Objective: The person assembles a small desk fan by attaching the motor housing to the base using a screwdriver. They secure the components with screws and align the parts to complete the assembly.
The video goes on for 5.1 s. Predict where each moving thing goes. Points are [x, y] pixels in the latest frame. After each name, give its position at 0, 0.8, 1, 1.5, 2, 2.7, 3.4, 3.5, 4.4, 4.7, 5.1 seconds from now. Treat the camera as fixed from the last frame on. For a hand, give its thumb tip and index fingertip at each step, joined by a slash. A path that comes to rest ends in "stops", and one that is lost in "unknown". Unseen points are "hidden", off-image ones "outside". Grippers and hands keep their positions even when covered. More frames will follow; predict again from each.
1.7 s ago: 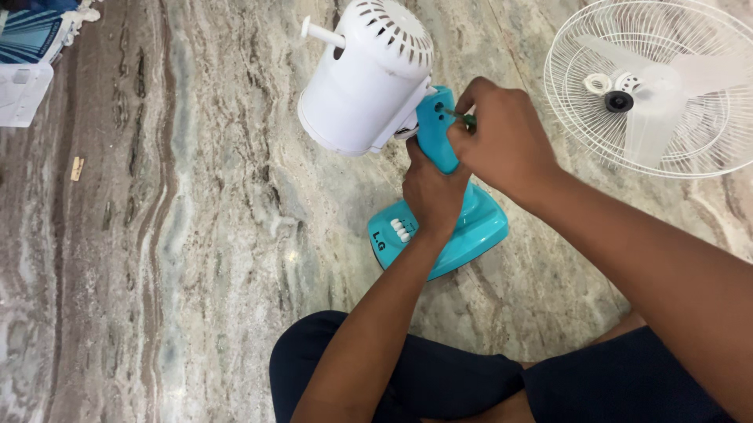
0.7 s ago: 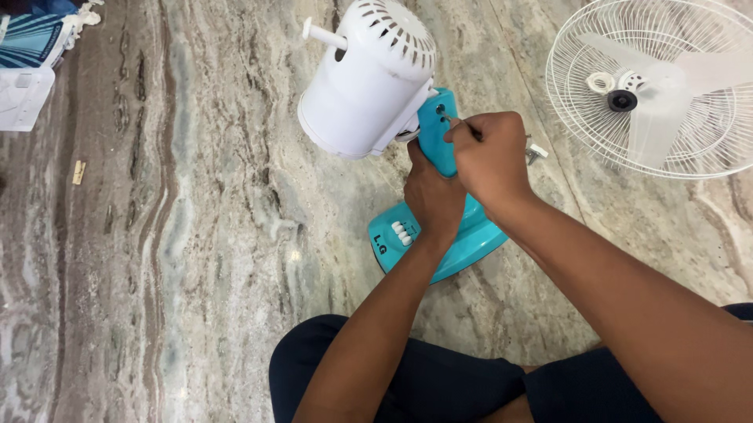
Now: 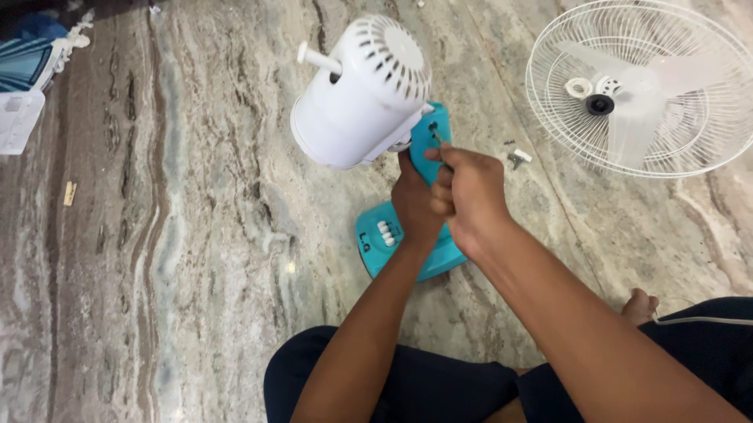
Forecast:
teal desk fan body with white motor: [424, 153] [416, 181] [414, 177] [396, 161] [412, 162] [412, 190] [449, 201] [447, 202] [441, 271] [409, 232] [401, 218]
green-handled screwdriver: [444, 150] [533, 168] [525, 154] [504, 156] [487, 187] hidden hidden hidden hidden [428, 216] [413, 193]
left hand: [449, 170]/[409, 141] [464, 156]/[412, 144] [462, 169]/[435, 157] [405, 204]/[366, 154] [429, 78]/[392, 2] [422, 155]/[442, 61] [390, 208]/[365, 107] [371, 223]/[348, 123] [267, 237]/[292, 224] [248, 262]/[281, 243] [283, 245]/[246, 243]
right hand: [446, 148]/[433, 161] [530, 175]/[528, 185] [526, 159]/[520, 166] [503, 161]/[495, 169] [480, 193]/[489, 192] [449, 210]/[444, 170] [429, 226]/[448, 199] [429, 229]/[447, 201] [489, 292]/[462, 248] [453, 259]/[448, 215] [439, 232]/[428, 192]

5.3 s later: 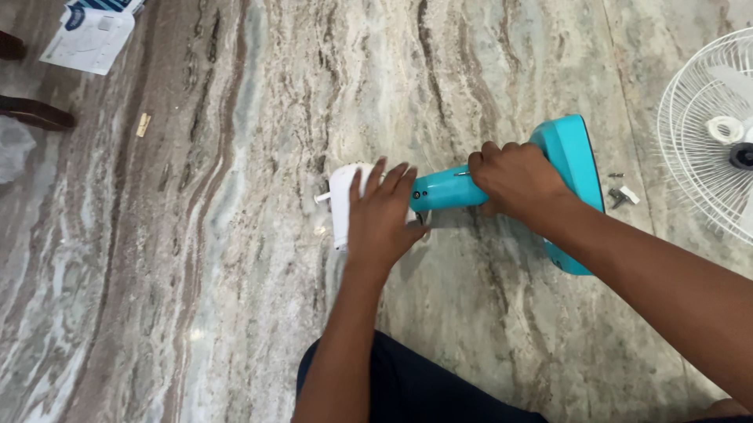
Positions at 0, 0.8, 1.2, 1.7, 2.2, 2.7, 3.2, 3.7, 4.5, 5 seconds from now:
teal desk fan body with white motor: [453, 188] [444, 137] [450, 136] [440, 148] [428, 171] [427, 173] [421, 170] [420, 173] [416, 175] [410, 167]
green-handled screwdriver: [464, 174] [460, 128] [468, 170] [481, 184] [470, 211] [455, 207] hidden hidden hidden [425, 180]
left hand: [418, 230]/[409, 179] [422, 182]/[405, 149] [423, 187]/[404, 155] [446, 209]/[416, 199] [412, 153]/[434, 171] [408, 155]/[431, 169] [406, 155]/[429, 168] [404, 157]/[427, 173] [399, 159]/[423, 174] [394, 156]/[425, 169]
right hand: [493, 214]/[489, 169] [468, 157]/[451, 117] [461, 176]/[463, 157] [469, 188]/[468, 177] [464, 214]/[460, 205] [447, 213]/[444, 202] [439, 208]/[442, 200] [441, 236]/[430, 214] [419, 229]/[415, 213] [410, 184]/[412, 180]

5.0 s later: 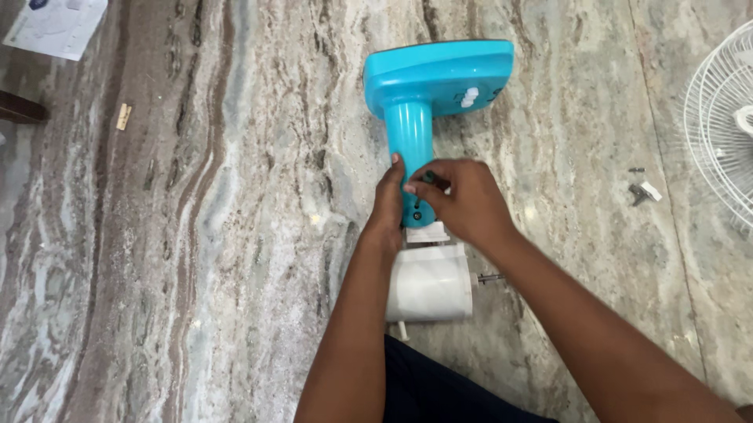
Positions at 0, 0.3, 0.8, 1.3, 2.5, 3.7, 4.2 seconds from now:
green-handled screwdriver: [428, 182] [498, 184] [601, 187] [690, 189] [455, 189] hidden [431, 200]
white wing-knob bolt: [648, 192] [648, 192] [648, 192] [648, 192] [424, 196] [409, 205] [404, 214]
right hand: [411, 187]/[414, 182] [418, 236]/[413, 214] [414, 217]/[413, 208] [655, 197]/[668, 173] [423, 211]/[425, 197] [417, 221]/[413, 193] [412, 211]/[416, 198]

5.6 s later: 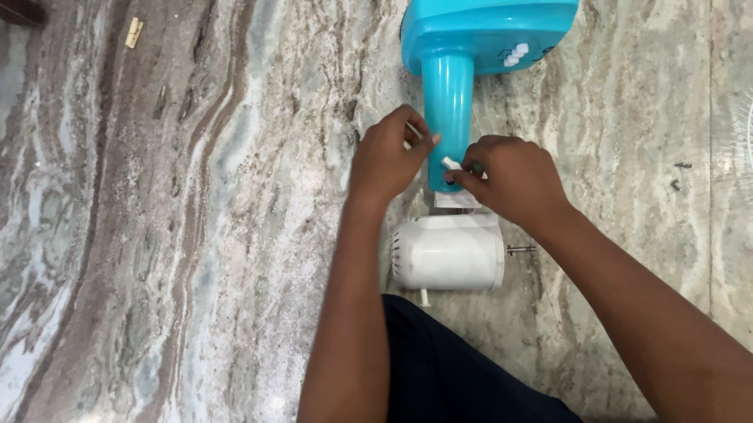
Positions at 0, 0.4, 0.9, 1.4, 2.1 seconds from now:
green-handled screwdriver: [475, 169] [499, 174] [493, 178] [491, 184] [487, 184]
left hand: [435, 142]/[419, 138] [466, 196]/[450, 162] [465, 191]/[443, 168] [453, 169]/[442, 144] [454, 186]/[459, 133]
right hand: [452, 182]/[471, 178] [489, 185]/[466, 148] [491, 185]/[470, 156] [485, 188]/[469, 174] [488, 190]/[465, 165]

